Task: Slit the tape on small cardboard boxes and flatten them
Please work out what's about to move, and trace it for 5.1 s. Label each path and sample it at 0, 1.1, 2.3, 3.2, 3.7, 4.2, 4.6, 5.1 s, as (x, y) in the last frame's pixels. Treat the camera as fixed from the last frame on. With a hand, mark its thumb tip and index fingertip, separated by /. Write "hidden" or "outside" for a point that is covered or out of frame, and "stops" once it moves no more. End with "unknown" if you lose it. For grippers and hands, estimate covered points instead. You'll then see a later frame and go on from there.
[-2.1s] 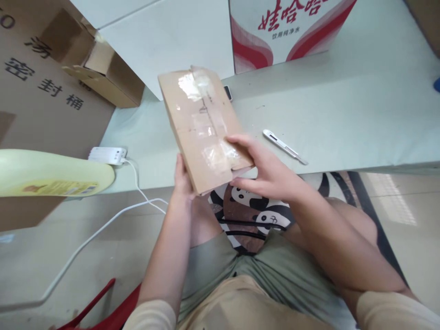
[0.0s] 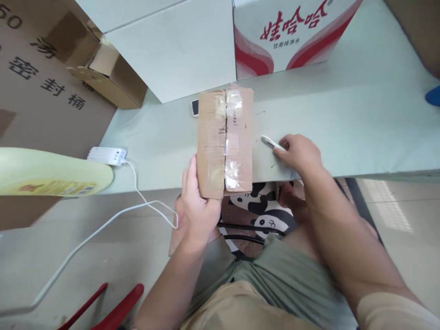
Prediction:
small taped cardboard box: (225, 142) (244, 142) (248, 142) (249, 142) (249, 142) (243, 140) (210, 133) (225, 137)
white utility knife: (274, 144) (323, 162) (331, 162) (343, 168) (334, 172) (377, 162) (293, 136) hidden
left hand: (215, 184)/(195, 154) (230, 183)/(209, 153) (231, 182)/(213, 153) (231, 183)/(214, 153) (234, 181)/(213, 152) (227, 176)/(208, 150) (183, 158)/(185, 154) (201, 174)/(190, 169)
right hand: (277, 149)/(279, 148) (298, 154)/(306, 161) (307, 137)/(293, 157) (307, 135)/(295, 161) (282, 144)/(287, 174) (378, 121)/(323, 159) (285, 143)/(289, 133) (262, 160)/(255, 157)

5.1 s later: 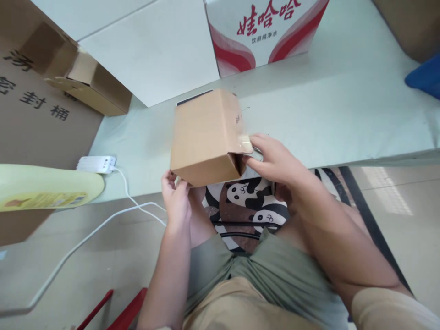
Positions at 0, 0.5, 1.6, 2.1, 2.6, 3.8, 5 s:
small taped cardboard box: (208, 138) (214, 135) (206, 149) (199, 175) (193, 169) (190, 67) outside
left hand: (188, 176)/(177, 171) (178, 170)/(190, 162) (173, 197)/(178, 186) unknown
right hand: (244, 158)/(238, 155) (228, 167)/(226, 148) (248, 141)/(244, 142) (249, 151)/(247, 150) (243, 141)/(244, 146) (240, 143)/(245, 151) (334, 9)/(367, 18)

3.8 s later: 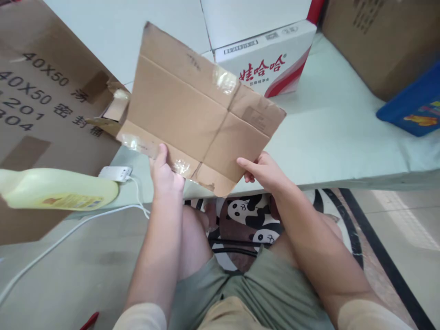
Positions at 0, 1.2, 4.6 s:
small taped cardboard box: (199, 112) (351, 17) (321, 58)
small taped cardboard box: (115, 106) (115, 106) (172, 154)
left hand: (163, 142)/(159, 137) (177, 141)/(179, 162) (93, 179)/(97, 192)
right hand: (233, 159)/(239, 166) (304, 70)/(328, 76) (148, 153)/(139, 150)

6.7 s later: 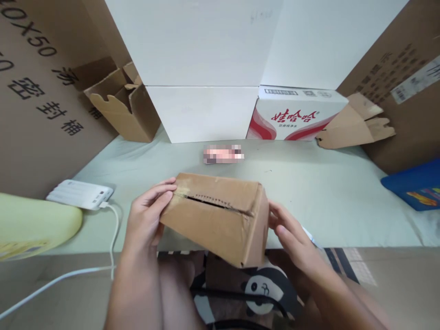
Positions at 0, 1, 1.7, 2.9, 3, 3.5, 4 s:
white utility knife: (309, 236) (309, 236) hidden hidden (286, 220) (281, 220) (280, 227)
small taped cardboard box: (217, 217) (257, 234) (258, 230) stops
left hand: (175, 190)/(173, 191) (220, 198)/(218, 191) (233, 207)/(234, 193) (236, 212)/(237, 194) stops
right hand: (276, 220)/(260, 202) (275, 238)/(263, 209) (281, 231)/(269, 212) unknown

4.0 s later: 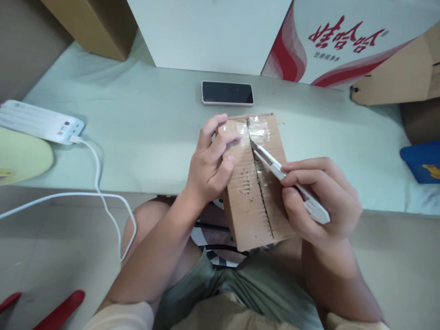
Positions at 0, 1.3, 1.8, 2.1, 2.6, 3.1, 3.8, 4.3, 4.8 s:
white utility knife: (290, 182) (327, 222) (339, 231) (333, 183) (327, 138) (307, 144) stops
small taped cardboard box: (259, 182) (261, 180) (263, 179) (263, 179) (262, 180) (264, 179) (233, 176) (258, 150) (252, 150)
left hand: (233, 161)/(241, 139) (236, 164)/(241, 138) (237, 166)/(242, 138) (236, 163)/(240, 137) (242, 168)/(241, 138) (247, 175)/(243, 131) (213, 150)/(220, 132) (221, 140)/(218, 129) (234, 143)/(225, 147)
right hand: (285, 191)/(282, 189) (327, 220)/(322, 234) (339, 229)/(328, 244) unknown

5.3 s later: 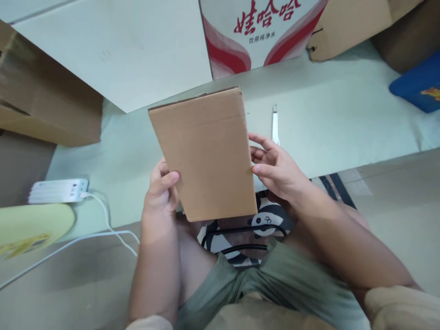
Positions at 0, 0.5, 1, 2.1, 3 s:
small taped cardboard box: (208, 156) (223, 156) (238, 146) (219, 137) (224, 136)
left hand: (184, 173)/(183, 156) (176, 162)/(178, 152) (213, 195)/(205, 173) (165, 162)/(156, 173) (158, 178)/(160, 181)
right hand: (249, 169)/(245, 138) (260, 141)/(261, 138) unknown

